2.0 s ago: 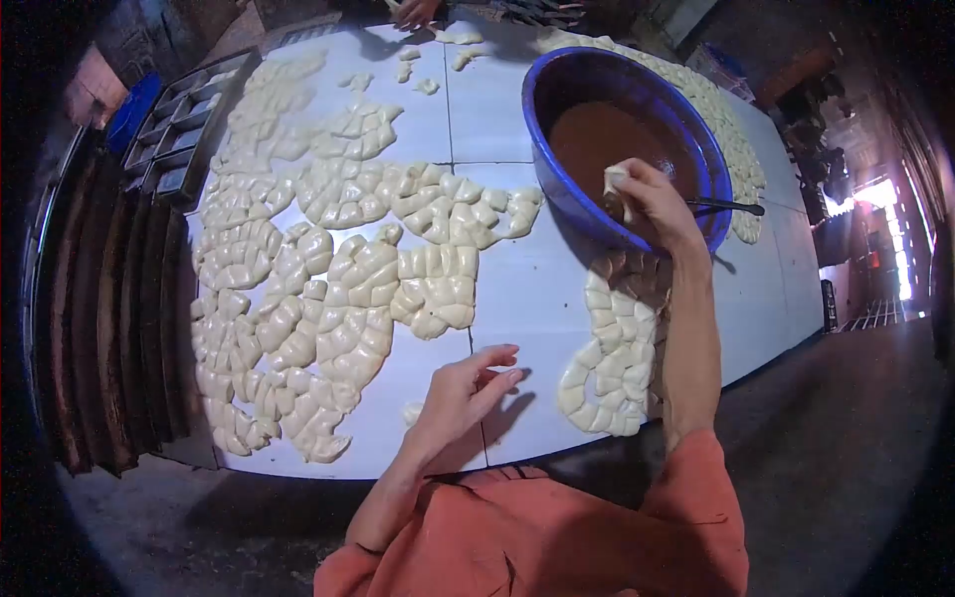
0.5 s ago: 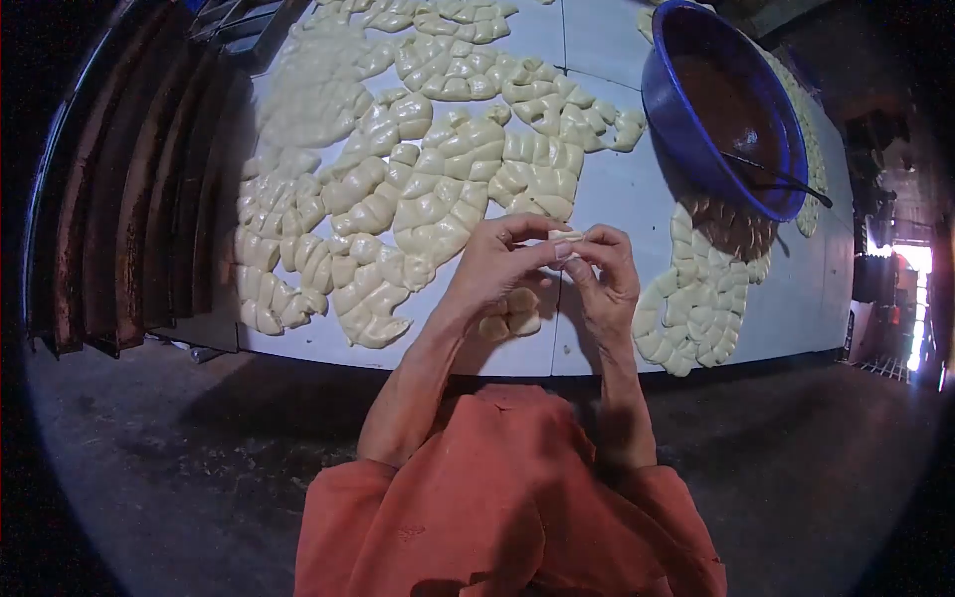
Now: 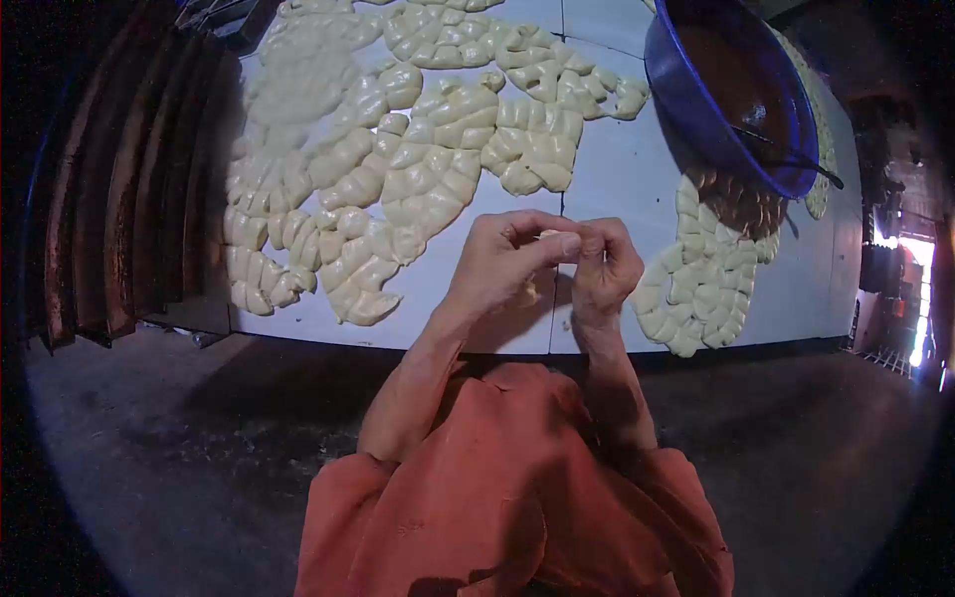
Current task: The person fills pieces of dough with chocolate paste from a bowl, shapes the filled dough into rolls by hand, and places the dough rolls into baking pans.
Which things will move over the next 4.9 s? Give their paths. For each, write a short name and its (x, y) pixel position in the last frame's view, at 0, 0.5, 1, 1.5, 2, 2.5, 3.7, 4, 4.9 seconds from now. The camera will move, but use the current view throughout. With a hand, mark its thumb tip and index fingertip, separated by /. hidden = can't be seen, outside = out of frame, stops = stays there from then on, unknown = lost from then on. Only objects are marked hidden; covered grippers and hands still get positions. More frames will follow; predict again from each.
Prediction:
pale dough piece: (554, 236) (567, 290) (549, 293) (556, 290) stops
pale dough piece: (372, 307) (372, 307) (372, 307) (372, 307) (399, 304) (417, 335) (678, 216) (733, 113) (642, 177)
left hand: (571, 240)/(573, 223) (526, 304)/(524, 241) (464, 320)/(460, 267) (352, 318)/(347, 295) (361, 320)/(350, 296) (381, 318)/(385, 303) (699, 257)/(657, 141) (645, 233)/(644, 200) (610, 153)/(629, 164)
right hand: (575, 229)/(580, 219) (580, 288)/(578, 270) (540, 289)/(542, 263) (376, 311)/(371, 295) (385, 308)/(389, 286) (401, 335)/(404, 328) (709, 204)/(708, 188) (737, 96)/(734, 99) (677, 153)/(669, 144)

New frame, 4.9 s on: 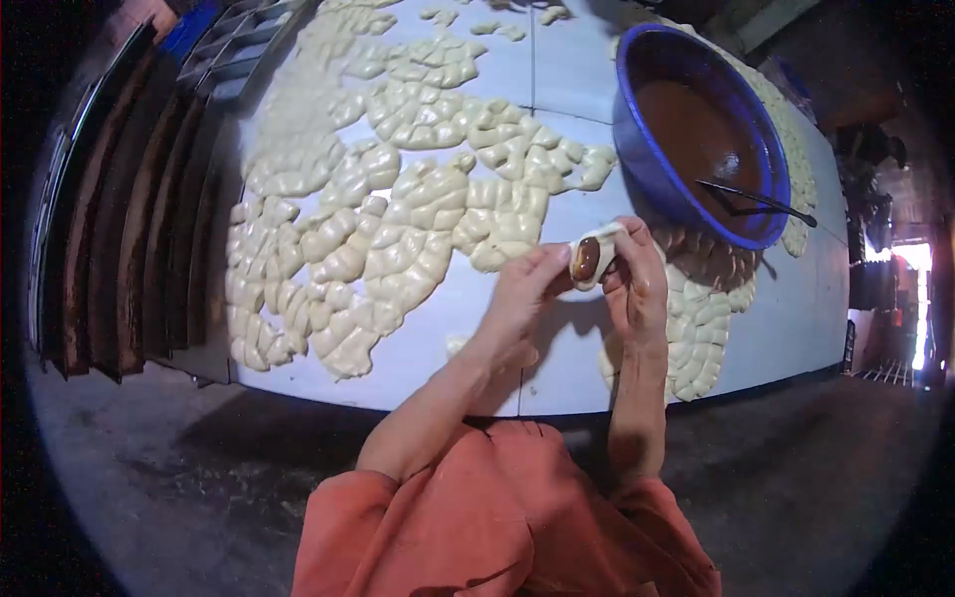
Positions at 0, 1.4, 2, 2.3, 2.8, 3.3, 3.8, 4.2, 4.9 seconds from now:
pale dough piece: (591, 257) (516, 293) (518, 326) (517, 341) (510, 341) stops
pale dough piece: (349, 360) (349, 360) (349, 360) (349, 360) (349, 360) (349, 360) (352, 361) (359, 361) (382, 359)
left hand: (558, 239)/(580, 245) (514, 299)/(517, 286) (509, 312)/(516, 303) (498, 362)/(491, 300) (486, 366)/(483, 311) (335, 373)/(323, 356) (330, 370)/(324, 347) (330, 364)/(325, 352) (371, 368)/(366, 351)
right hand: (623, 232)/(617, 222) (517, 318)/(519, 290) (529, 314)/(536, 298) (533, 339)/(532, 323) (507, 377)/(506, 342) (363, 388)/(353, 364) (350, 367)/(338, 347) (348, 373)/(349, 350) (361, 363)/(368, 343)

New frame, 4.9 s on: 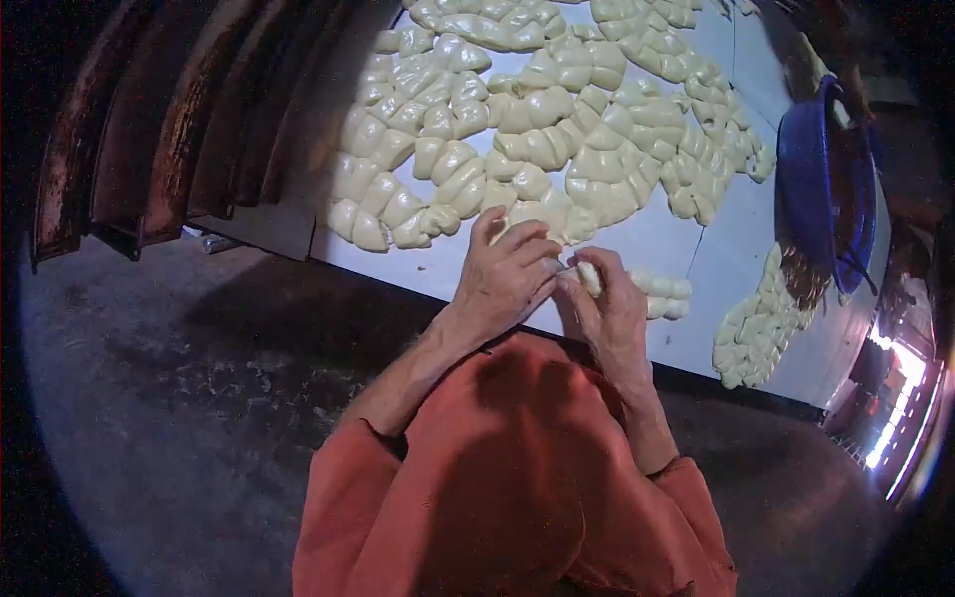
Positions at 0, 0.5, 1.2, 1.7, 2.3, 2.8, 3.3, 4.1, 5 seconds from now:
pale dough piece: (586, 276) (578, 286) (644, 291) (746, 307) (846, 225) (852, 232) (793, 249) (766, 255) (734, 313)
left hand: (556, 281)/(559, 260) (557, 292)/(561, 256) (628, 335)/(626, 258) (754, 308)/(770, 248) (789, 304)/(792, 254) (787, 294)/(781, 267) (769, 227)/(764, 228) (771, 256)/(762, 244) (718, 264)/(711, 225)
right hand: (565, 276)/(578, 254) (563, 282)/(563, 267) (657, 289)/(643, 258) (740, 303)/(747, 287) (852, 219)/(846, 213) (858, 212)/(852, 212) (796, 267)/(798, 234) (746, 271)/(758, 251) (734, 318)/(736, 304)

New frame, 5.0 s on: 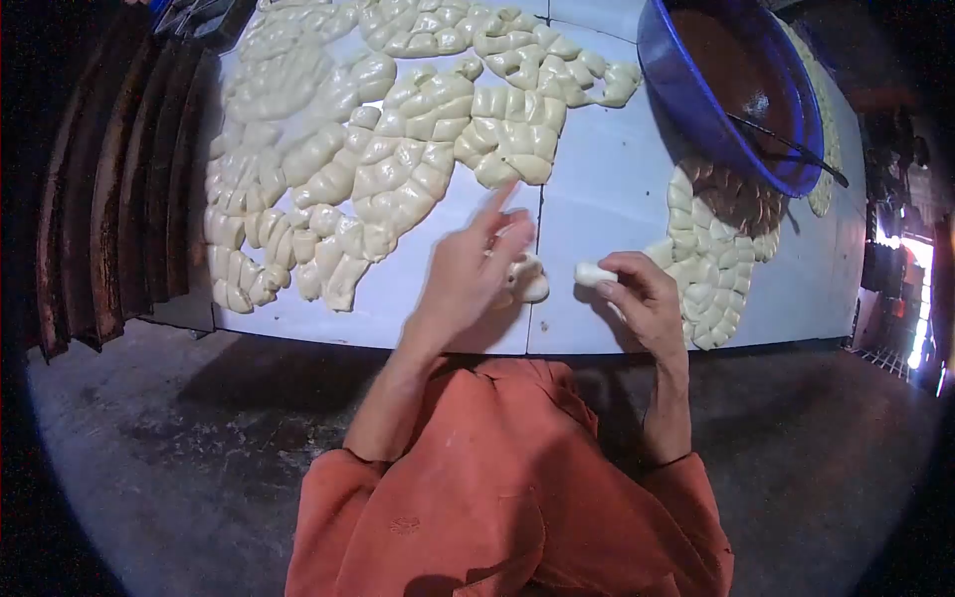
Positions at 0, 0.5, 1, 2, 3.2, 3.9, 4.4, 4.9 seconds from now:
pale dough piece: (594, 275) (555, 272) (566, 285) stops
pale dough piece: (342, 288) (342, 288) (336, 278) (380, 266) (486, 262) (756, 122) (726, 105) (623, 166)
left hand: (518, 224)/(510, 182) (325, 313)/(304, 296) (312, 300)/(297, 270) (353, 282)/(339, 249) (465, 270)/(463, 232) (651, 244)/(643, 191) (617, 212)/(613, 197) (598, 152)/(613, 157)
right hand: (602, 280)/(601, 262) (527, 279)/(531, 252) (355, 281)/(349, 271) (353, 277)/(359, 259) (489, 265)/(502, 242) (779, 104)/(770, 101) (727, 87)/(720, 95) (659, 144)/(648, 136)

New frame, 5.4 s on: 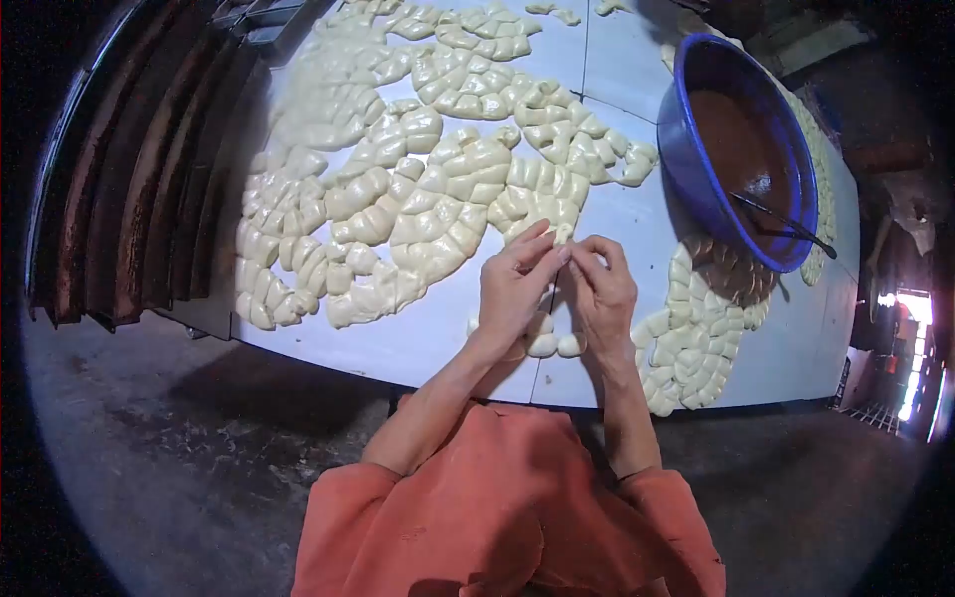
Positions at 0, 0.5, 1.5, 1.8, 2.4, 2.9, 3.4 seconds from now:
pale dough piece: (564, 248) (571, 244) (579, 301) (573, 314) (567, 335) hidden hidden
bunch of shaped dough rolls: (530, 334) (530, 334) (530, 334) (530, 334) (550, 344) (512, 337) (402, 372)
left hand: (558, 245)/(552, 225) (565, 245)/(567, 238) (576, 286)/(575, 287) (570, 303)/(568, 297) (540, 359)/(564, 306) (498, 356)/(504, 312) (384, 378)/(381, 343)
right hand: (572, 260)/(572, 242) (572, 271)/(576, 245) (592, 275)/(599, 252) (594, 323)/(593, 308) (564, 364)/(568, 315) (524, 352)/(531, 310) (432, 375)/(430, 334)

